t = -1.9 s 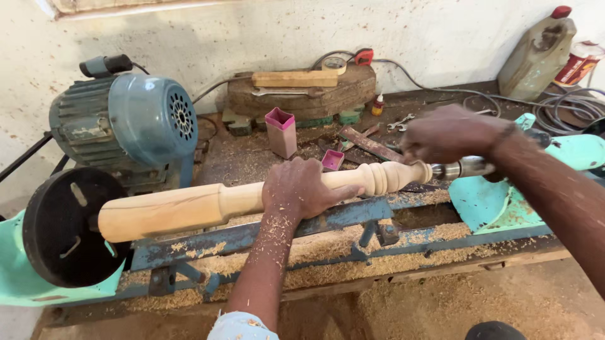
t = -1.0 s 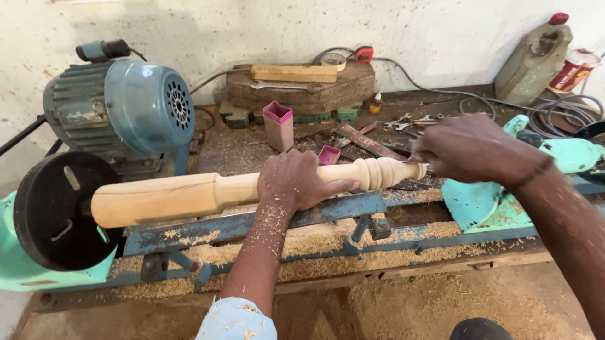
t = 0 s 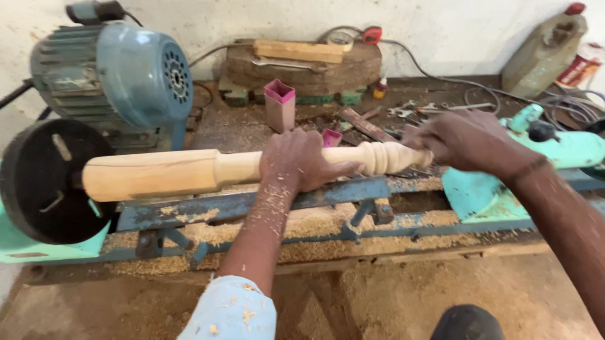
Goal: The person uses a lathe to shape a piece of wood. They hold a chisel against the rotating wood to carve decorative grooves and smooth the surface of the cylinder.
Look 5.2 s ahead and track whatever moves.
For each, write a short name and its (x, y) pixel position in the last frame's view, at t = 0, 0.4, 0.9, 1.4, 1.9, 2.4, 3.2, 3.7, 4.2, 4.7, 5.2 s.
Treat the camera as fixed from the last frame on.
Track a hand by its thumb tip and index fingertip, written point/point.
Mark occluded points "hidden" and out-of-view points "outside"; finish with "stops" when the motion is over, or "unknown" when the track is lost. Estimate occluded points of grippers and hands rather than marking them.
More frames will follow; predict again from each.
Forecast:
turned wooden spindle: (252, 165) (248, 170) (249, 171) (248, 170) (249, 169) (252, 167) (250, 172) (250, 170) (238, 175) (247, 175) (247, 172)
piece of sandpaper: (412, 142) (404, 144) (436, 142) (413, 141) (397, 151) hidden hidden hidden hidden hidden hidden
left hand: (360, 172)/(312, 163) (359, 173)/(310, 165) (354, 174)/(307, 167) (355, 171)/(306, 164) (357, 173)/(308, 163) (359, 171)/(310, 165) (359, 173)/(310, 164) (359, 173)/(308, 164) (357, 165)/(299, 170) (354, 168)/(304, 166) (355, 167)/(305, 162)
right hand: (417, 148)/(416, 154) (414, 153)/(410, 155) (451, 137)/(447, 146) (419, 156)/(425, 145) (401, 159)/(394, 140) (383, 139)/(383, 128) (385, 145)/(379, 145) (388, 145)/(385, 146) (381, 145)/(381, 149) (378, 153)/(378, 146) (381, 150)/(377, 150)

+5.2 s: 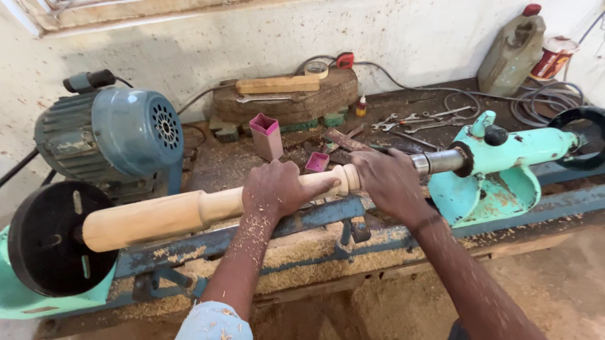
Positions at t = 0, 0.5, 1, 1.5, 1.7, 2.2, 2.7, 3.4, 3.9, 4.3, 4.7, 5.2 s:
piece of sandpaper: hidden hidden hidden hidden (376, 176) (375, 172) (372, 171) (371, 171) (374, 173) (379, 171) (383, 171) (386, 166)
left hand: (336, 186)/(291, 186) (335, 184)/(289, 187) (332, 184)/(285, 189) (331, 184)/(286, 188) (332, 184)/(286, 189) (330, 181)/(286, 188) (332, 181)/(289, 190) (329, 182)/(286, 189) (329, 180)/(288, 191) (327, 180)/(286, 190) (328, 179)/(288, 187) (323, 178)/(286, 190)
right hand: (362, 166)/(360, 167) (361, 164)/(358, 160) (360, 169)/(359, 162) (372, 173)/(367, 159) (374, 187)/(369, 169) (382, 181)/(374, 161) (377, 183)/(372, 172) (369, 178)/(365, 156) (368, 177)/(368, 159) (377, 170)/(378, 172) (377, 169)/(387, 172) (380, 165)/(390, 174)

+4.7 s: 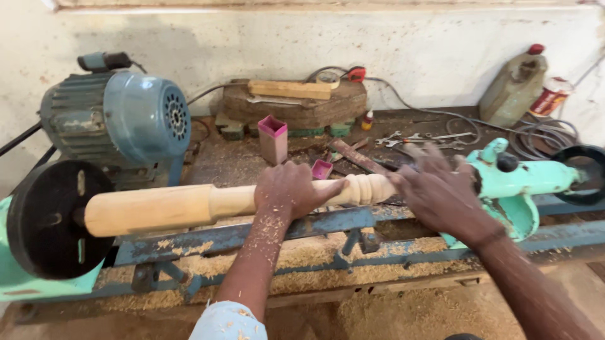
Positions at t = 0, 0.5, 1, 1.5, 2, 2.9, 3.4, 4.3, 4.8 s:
piece of sandpaper: (398, 179) (401, 175) (397, 172) hidden hidden (400, 167) (393, 166) (412, 160) (383, 166)
right hand: (394, 177)/(401, 181) (397, 173)/(403, 183) (399, 172)/(391, 170) (382, 168)/(381, 171) (386, 168)/(396, 184) (392, 165)/(402, 179) (389, 168)/(394, 169) (411, 146)/(425, 158) (382, 168)/(399, 184)

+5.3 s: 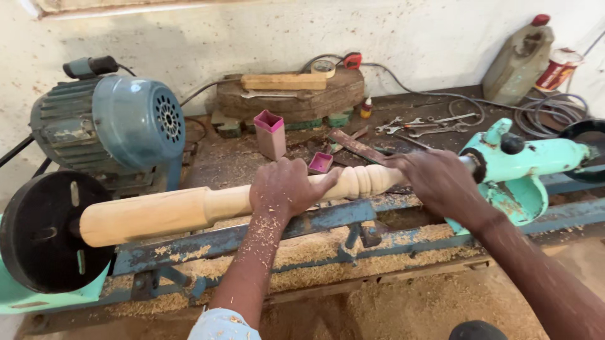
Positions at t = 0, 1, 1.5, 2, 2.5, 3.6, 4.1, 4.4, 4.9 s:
piece of sandpaper: (382, 163) (388, 164) (388, 156) (384, 162) (387, 157) (383, 154) (376, 180) (358, 164) (370, 176)
right hand: (400, 166)/(391, 163) (389, 159)/(388, 174) (394, 140)/(380, 155) (388, 163)/(402, 180) (392, 141)/(381, 160) (391, 147)/(376, 159) (375, 193)/(366, 164) (360, 162)/(360, 168) (378, 186)/(373, 172)

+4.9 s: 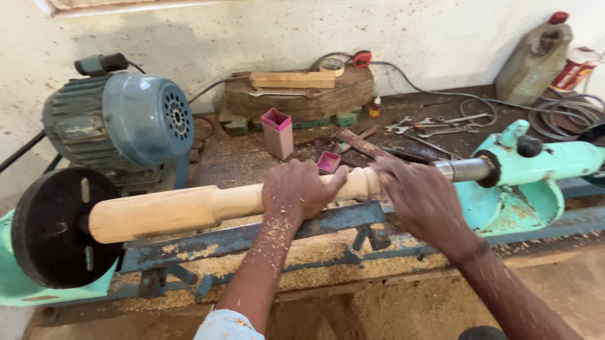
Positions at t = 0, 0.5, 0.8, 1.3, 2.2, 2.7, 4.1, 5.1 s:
piece of sandpaper: (382, 174) (379, 169) (377, 167) (374, 162) (393, 197) (393, 201) (393, 191) (392, 201)
right hand: (390, 184)/(385, 170) (370, 163)/(372, 166) (390, 186)/(387, 165) (370, 157)/(373, 163) (388, 201)/(388, 182) (390, 210)/(389, 181) (381, 192)/(382, 169) (401, 204)/(396, 190)

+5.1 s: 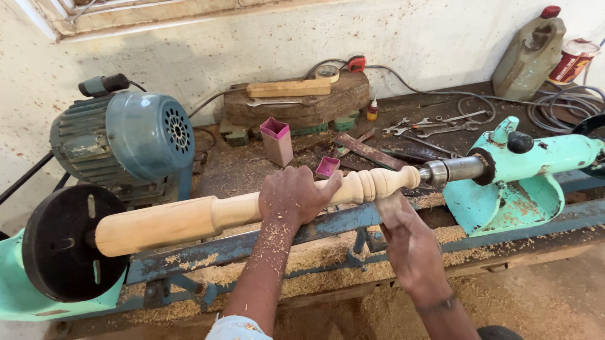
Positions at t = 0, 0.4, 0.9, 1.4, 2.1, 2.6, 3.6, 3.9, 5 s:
piece of sandpaper: (390, 208) (389, 180) (355, 163) (383, 184) (374, 175) (380, 171) (374, 179) (372, 182) (372, 174)
right hand: (399, 211)/(394, 196) (391, 186)/(380, 166) (356, 162)/(377, 178) (395, 200)/(383, 178) (380, 177)/(373, 169) (380, 172)/(383, 183) (365, 159)/(376, 174) (381, 191)/(366, 179) (383, 178)/(374, 169)

